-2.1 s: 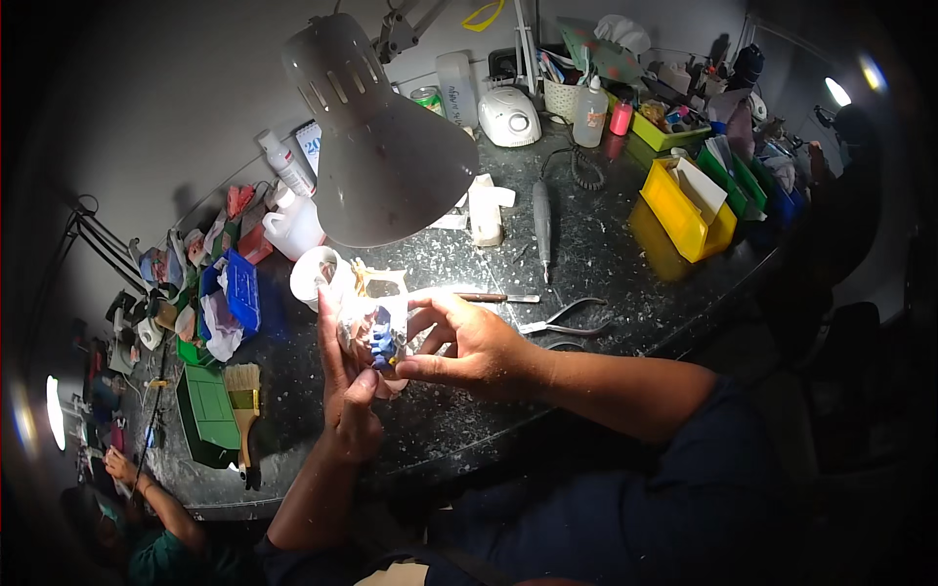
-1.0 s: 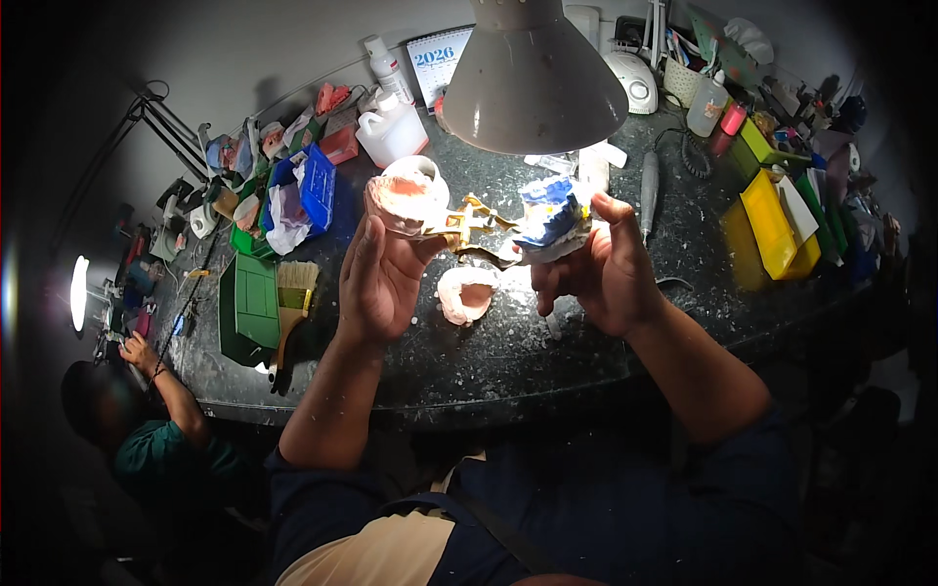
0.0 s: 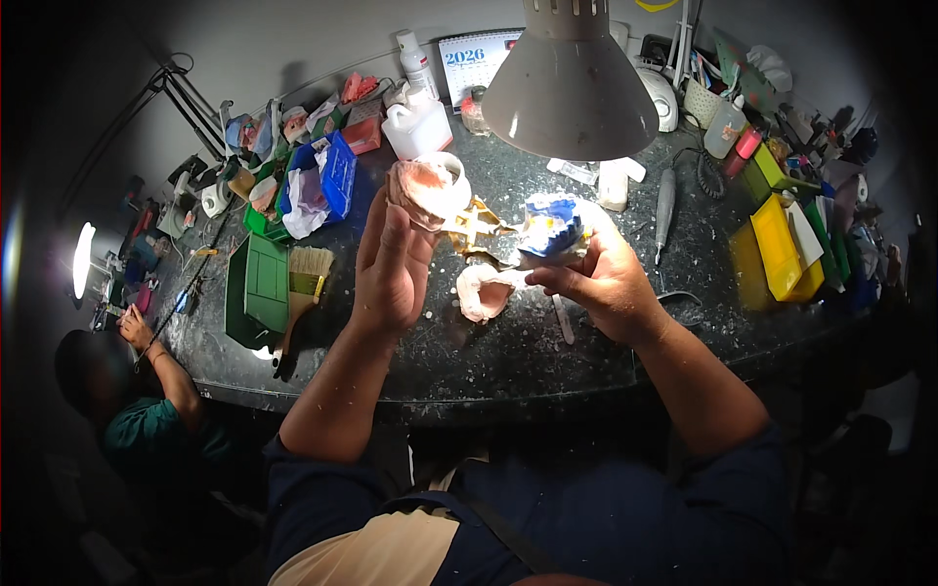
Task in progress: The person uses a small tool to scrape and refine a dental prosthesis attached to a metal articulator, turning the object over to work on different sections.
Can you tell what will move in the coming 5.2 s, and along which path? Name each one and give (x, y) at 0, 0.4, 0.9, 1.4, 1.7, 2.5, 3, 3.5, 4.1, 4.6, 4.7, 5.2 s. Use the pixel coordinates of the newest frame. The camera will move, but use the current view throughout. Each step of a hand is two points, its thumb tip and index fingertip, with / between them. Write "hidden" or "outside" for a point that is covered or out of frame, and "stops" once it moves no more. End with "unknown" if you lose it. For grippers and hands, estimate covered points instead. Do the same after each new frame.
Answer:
brass articulator with dental casts: (481, 224) (506, 246) (510, 256) (511, 249) (490, 263) (490, 255) (523, 259) (560, 243) (495, 208) (493, 190) (467, 208) (444, 258)
left hand: (385, 196)/(414, 155) (470, 241)/(478, 204) (496, 255)/(495, 220) (492, 253)/(489, 225) (464, 256)/(469, 220) (464, 270)/(445, 208) (518, 296)/(505, 221) (515, 267)/(490, 195) (402, 186)/(423, 149) (408, 161)/(448, 170) (380, 164)/(433, 163) (369, 187)/(436, 187)
right hand: (540, 270)/(543, 209) (539, 279)/(548, 210) (537, 282)/(540, 219) (535, 287)/(541, 214) (531, 302)/(536, 224) (525, 305)/(535, 220) (542, 297)/(565, 210) (607, 271)/(626, 190) (565, 266)/(577, 208) (588, 247)/(582, 227) (589, 250)/(597, 231) (686, 320)/(697, 277)

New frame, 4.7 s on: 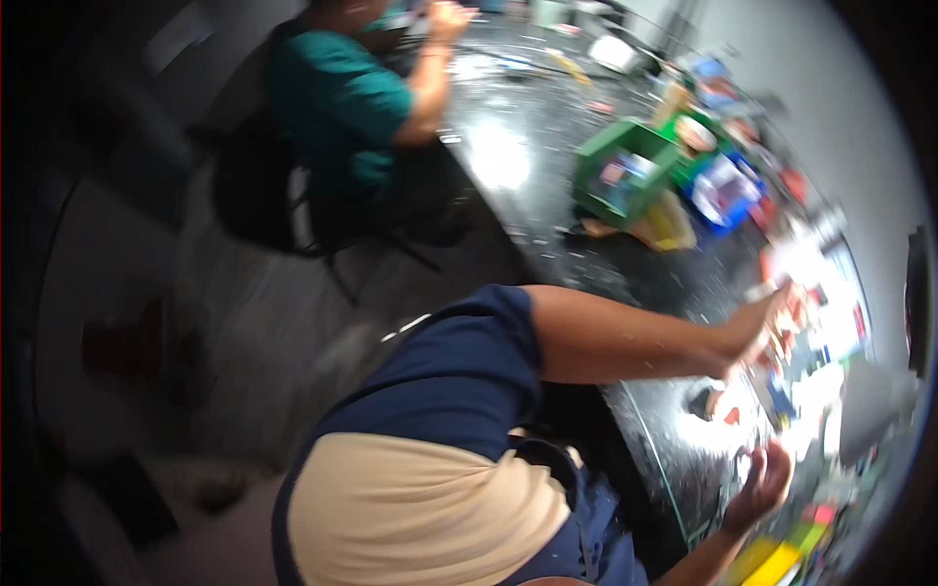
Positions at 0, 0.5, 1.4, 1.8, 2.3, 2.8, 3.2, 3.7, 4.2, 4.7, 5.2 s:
brass articulator with dental casts: (780, 359) (747, 362) (742, 369) (745, 371) (741, 370) (743, 370) (739, 369) (738, 366) (737, 370) (743, 337) (741, 351)
silver metal pliers: (737, 516) (737, 516) (738, 512) (750, 508) (752, 504) (746, 501) (753, 504) (752, 513) (742, 521) (742, 524) (746, 532)
left hand: (790, 275)/(796, 314) (780, 279)/(787, 329) (784, 296)/(779, 321) (785, 299)/(785, 326) (782, 307)/(781, 341) (785, 306)/(782, 342) (782, 309)/(780, 339) (780, 301)/(779, 336) (782, 303)/(784, 339) (779, 267)/(785, 308) (780, 284)/(782, 324)
right hand: (763, 446)/(770, 441) (727, 533)/(754, 521) (727, 533)/(742, 519) (746, 522)/(746, 514) (758, 508)/(749, 487) (752, 501)/(748, 481) (751, 509)/(751, 488) (746, 516)/(745, 502) (736, 524)/(736, 530) (732, 533)/(747, 533) (741, 539)/(740, 545)

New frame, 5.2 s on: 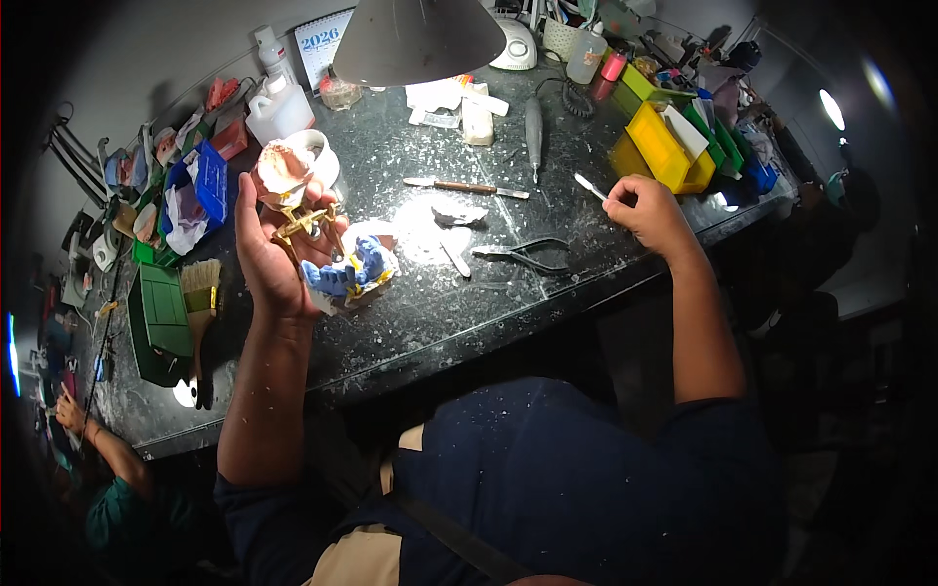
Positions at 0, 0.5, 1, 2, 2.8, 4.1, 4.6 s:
brass articulator with dental casts: (311, 227) (312, 228) (315, 228) (337, 227) (356, 235) (368, 247) (367, 252)
silver metal pliers: (598, 193) (626, 170) (602, 179) (566, 179) (389, 207) (394, 232) (396, 237)
left hand: (239, 175)/(297, 161) (242, 177)/(296, 167) (244, 177)/(300, 165) (261, 168)/(323, 162) (285, 180)/(339, 174) (291, 181)/(353, 179) (298, 182)/(356, 182)
right hand: (607, 201)/(616, 200) (655, 170)/(647, 183) (639, 183)/(623, 194) (552, 198)/(548, 187) (407, 199)/(370, 176) (406, 237)/(400, 209) (402, 239)/(404, 216)

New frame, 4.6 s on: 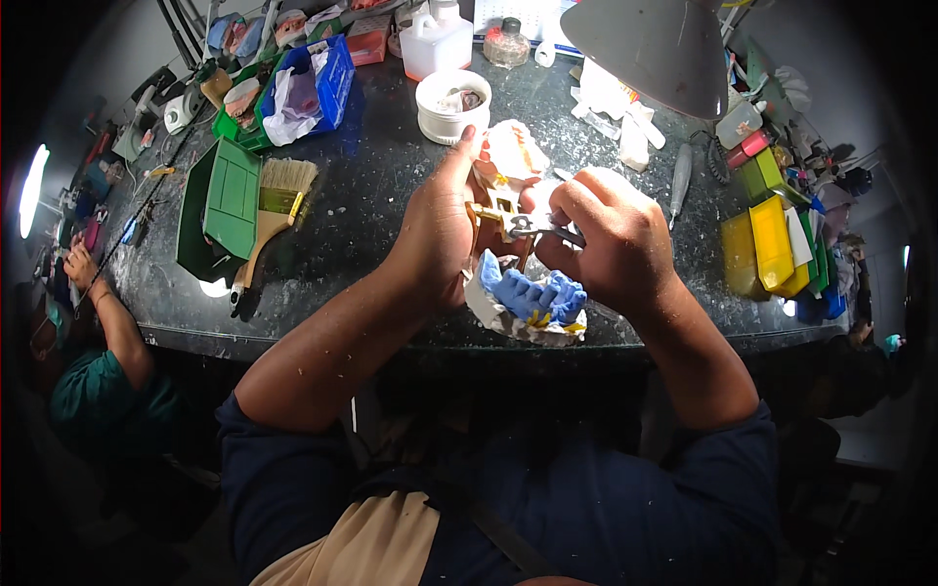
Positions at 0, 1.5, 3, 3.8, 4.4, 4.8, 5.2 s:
brass articulator with dental casts: (509, 230) (498, 193) (557, 191) (565, 196) (562, 190) (568, 196) (557, 188)
silver metal pliers: (545, 229) (652, 195) (565, 178) (568, 193) (570, 189) stops
left hand: (463, 123)/(523, 152) (467, 110)/(470, 78) (579, 258)/(524, 150) (584, 268)/(520, 153) (574, 245)/(483, 125) (580, 259)/(507, 143) (565, 221)/(489, 109)
right hand: (549, 232)/(565, 213) (658, 205)/(609, 174) (603, 213)/(605, 196) (587, 218)/(604, 188) (610, 197)/(623, 188) stops

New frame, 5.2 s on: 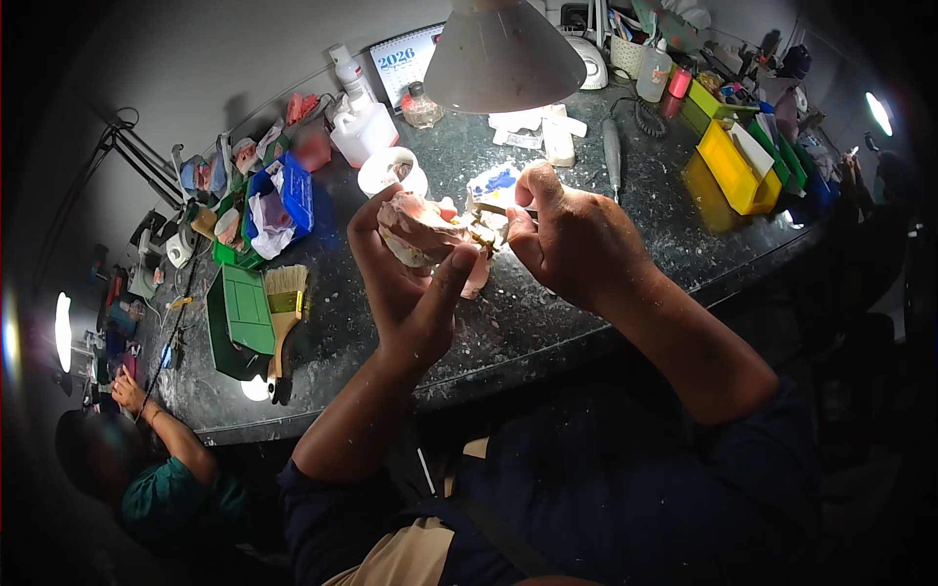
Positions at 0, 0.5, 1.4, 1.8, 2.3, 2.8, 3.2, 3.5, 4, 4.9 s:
brass articulator with dental casts: (462, 224) (455, 226) (423, 251) (433, 249) (445, 255) (425, 267) (400, 270) (391, 265) (443, 262) (461, 262)
silver metal pliers: (501, 209) (499, 214) (528, 202) (633, 228) (633, 228) (633, 228) (633, 228) (630, 229) (640, 231) (506, 244)
left hand: (472, 248)/(393, 186) (463, 229)/(395, 180) (340, 214)/(394, 177) (370, 207)/(408, 175) (378, 186)/(436, 171) (388, 301)/(389, 196) (347, 200)/(400, 187) (362, 195)/(418, 201) (372, 190)/(442, 192) (403, 193)/(460, 203)
right hand: (517, 211)/(532, 194) (521, 218)/(532, 208) (537, 205)/(546, 221) (449, 243)/(476, 248) (471, 263)/(478, 249) (464, 299)/(479, 302) (622, 233)/(639, 202) (634, 253)/(644, 226) (663, 247)/(649, 216) (531, 244)/(514, 217)

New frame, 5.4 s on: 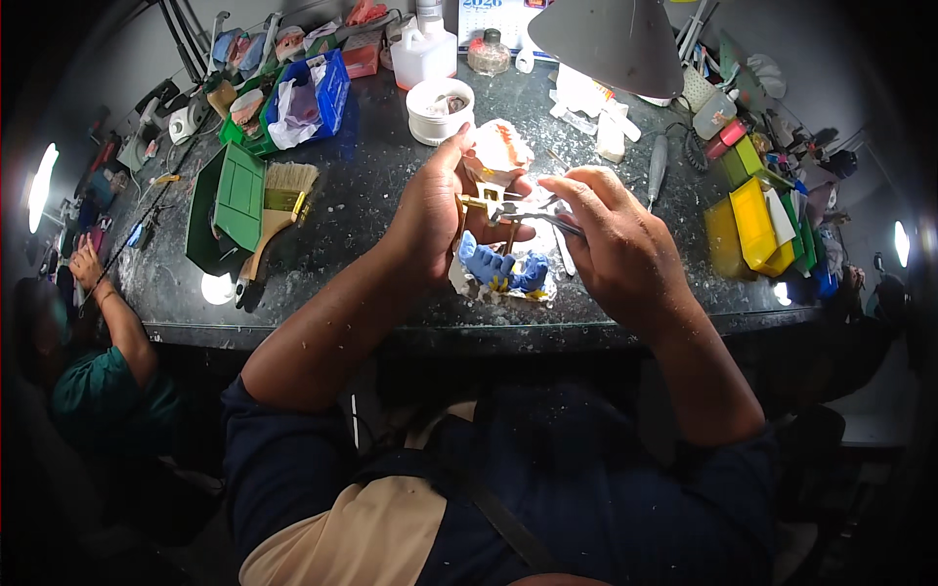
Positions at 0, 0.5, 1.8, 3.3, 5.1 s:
brass articulator with dental casts: (495, 209) (501, 220) (502, 223) (506, 227) (492, 177)
left hand: (460, 124)/(510, 149) (470, 127)/(520, 153) (457, 122)/(511, 151) (475, 128)/(526, 156) (453, 86)/(470, 100)
right hand: (573, 222)/(553, 179) (549, 225)/(563, 198) (565, 235)/(576, 203) (556, 219)/(555, 184) (573, 164)/(547, 155)

